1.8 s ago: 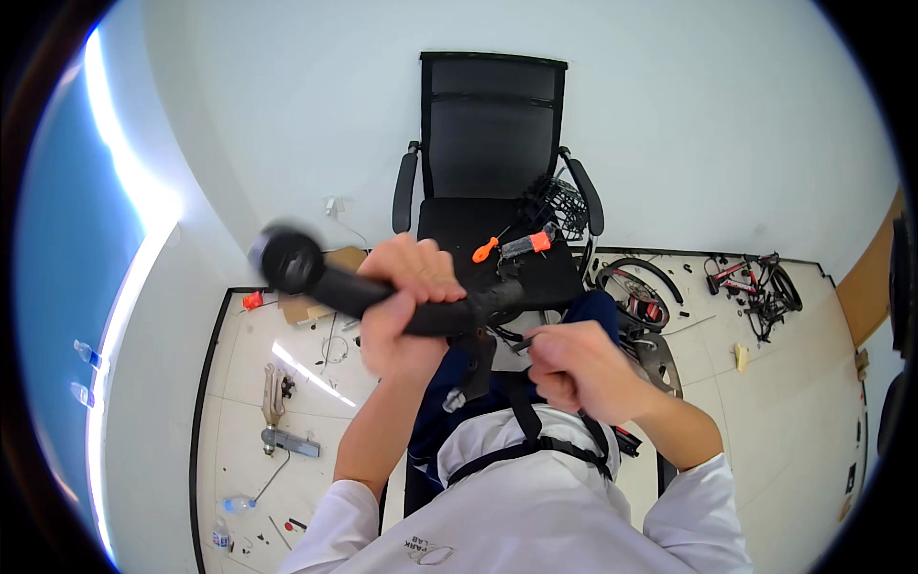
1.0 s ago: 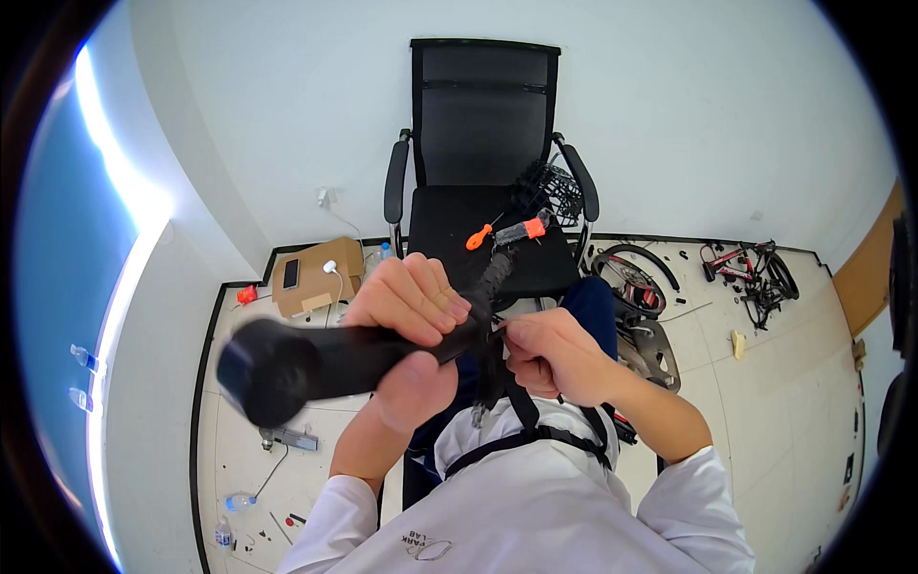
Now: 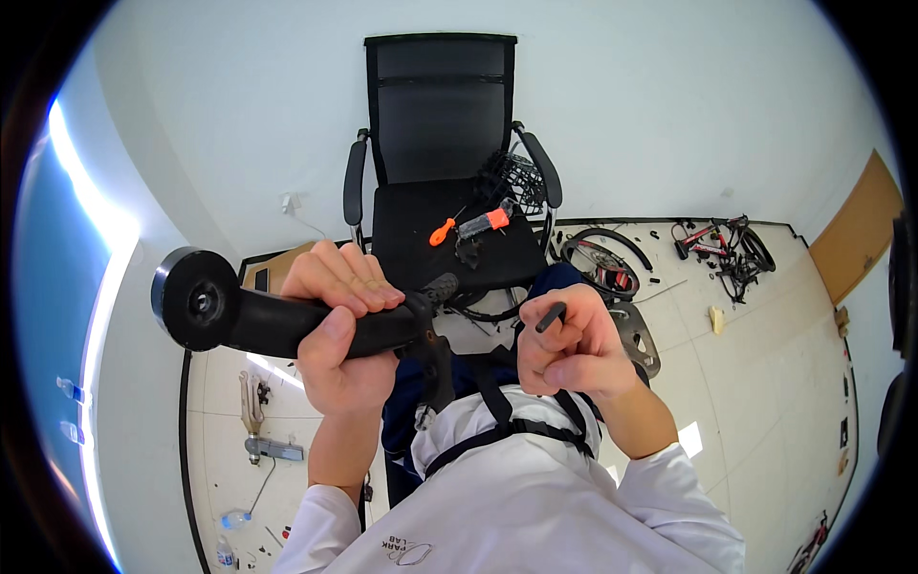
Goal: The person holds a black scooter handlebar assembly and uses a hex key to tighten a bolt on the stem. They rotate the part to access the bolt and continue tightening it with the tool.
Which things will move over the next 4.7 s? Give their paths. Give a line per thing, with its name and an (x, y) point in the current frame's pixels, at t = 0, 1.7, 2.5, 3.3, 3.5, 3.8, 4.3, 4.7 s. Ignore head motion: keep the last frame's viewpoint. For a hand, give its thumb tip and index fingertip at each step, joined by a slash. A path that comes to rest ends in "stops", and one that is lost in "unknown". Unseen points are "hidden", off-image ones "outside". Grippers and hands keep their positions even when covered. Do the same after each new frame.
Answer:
black scooter stem assembly: (337, 327) (331, 328) (375, 303) (371, 286) (341, 274) (334, 272) (353, 276) (363, 269)
black hex key: (549, 319) (462, 350) (474, 349) (533, 287) (484, 260) (453, 270) (461, 293) (486, 271)
left hand: (342, 320)/(353, 308) (336, 318)/(357, 313) (363, 264)/(383, 289) (355, 220)/(367, 256) (314, 211)/(330, 246) (307, 211)/(324, 245) (331, 210)/(344, 245) (342, 210)/(354, 243)
right hand: (549, 378)/(566, 341) (473, 362)/(479, 367) (478, 366)/(494, 360) (520, 298)/(498, 289) (509, 241)/(481, 244) (482, 245)/(456, 251) (474, 278)/(460, 277) (429, 303)/(429, 291)

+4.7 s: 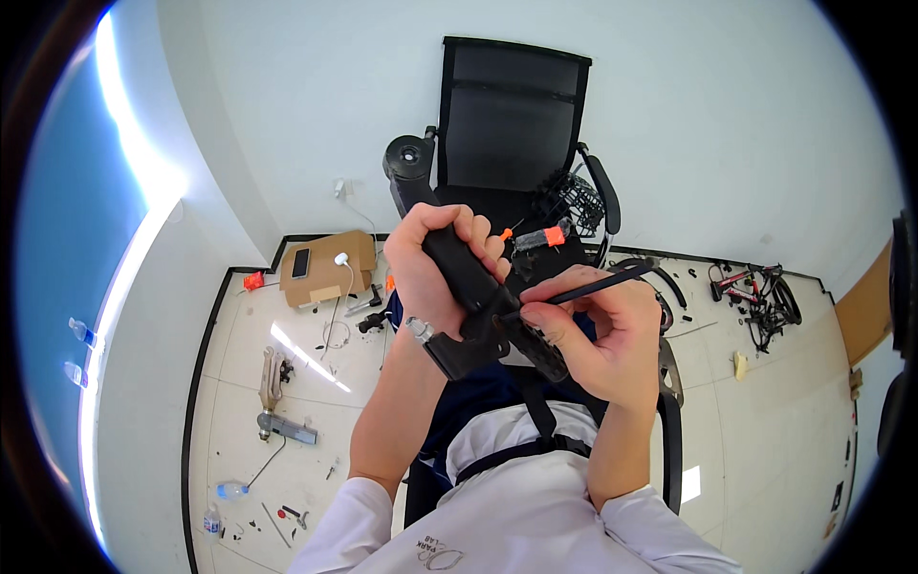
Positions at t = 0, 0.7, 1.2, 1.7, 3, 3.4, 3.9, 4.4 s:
black scooter stem assembly: (459, 268) (455, 267) (455, 267) hidden (457, 262) (431, 284) (423, 271) (443, 245)
black hex key: (588, 288) (588, 274) (591, 282) (597, 304) (585, 281) (601, 286) (575, 285) (569, 288)
right hand: (529, 311)/(531, 300) (528, 307)/(530, 294) (518, 300)/(537, 297) (523, 321)/(526, 306) (530, 303)/(528, 270) (531, 307)/(540, 305) (535, 308)/(538, 290) (525, 307)/(535, 295)

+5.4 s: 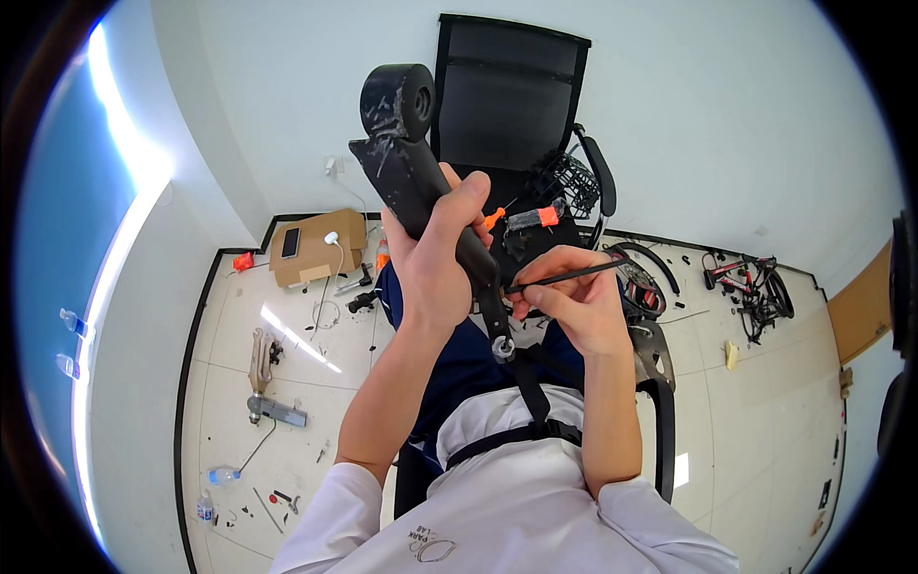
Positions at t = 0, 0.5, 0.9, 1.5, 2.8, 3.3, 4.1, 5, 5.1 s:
black scooter stem assembly: (439, 222) (438, 221) (435, 222) (432, 221) (442, 229) (439, 232) (443, 228) (464, 244) (466, 241)
black hex key: (569, 274) (580, 275) (580, 274) (566, 270) (584, 284) (577, 274) (585, 279) (595, 281) (595, 271)
left hand: (464, 180)/(469, 207) (458, 180)/(468, 204) (473, 182)/(462, 209) (454, 175)/(461, 207) (457, 180)/(465, 217) (440, 173)/(455, 214) (437, 170)/(456, 218) (453, 168)/(466, 216) (454, 166)/(465, 212)
right hand: (526, 294)/(525, 279) (524, 285)/(529, 289) (525, 291)/(529, 288) (528, 287)/(522, 276) (528, 292)/(528, 295) (536, 282)/(530, 281) (535, 284)/(533, 276) (531, 295)/(550, 257) (536, 288)/(577, 232)

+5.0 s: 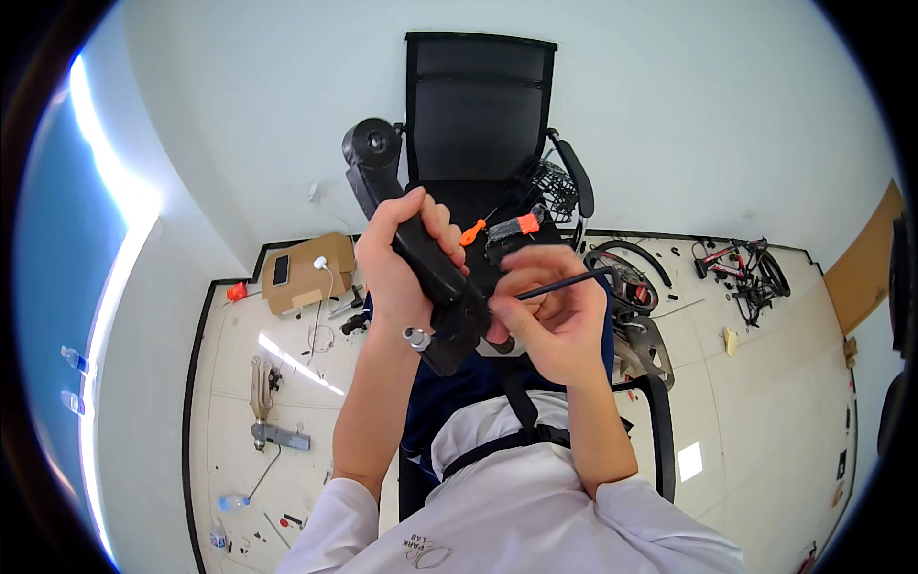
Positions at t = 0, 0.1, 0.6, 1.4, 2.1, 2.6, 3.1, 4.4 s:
black scooter stem assembly: (426, 261) (429, 258) (456, 264) (406, 255) (420, 251) (439, 254) (453, 262) (383, 284)
black hex key: (559, 284) (557, 275) (551, 272) (539, 269) (527, 267) (516, 255) (519, 303) (517, 274)
left hand: (409, 189)/(426, 234) (411, 187)/(426, 230) (443, 202)/(451, 238) (407, 218)/(418, 231) (404, 190)/(413, 222) (432, 194)/(436, 229) (461, 201)/(457, 241) (411, 279)/(409, 263)
right hand: (497, 304)/(512, 265) (500, 297)/(536, 238) (592, 261)/(580, 234) (594, 236)/(572, 245) (563, 245)/(553, 242) (546, 249)/(563, 224) (546, 323)/(573, 295) (561, 256)/(566, 299)

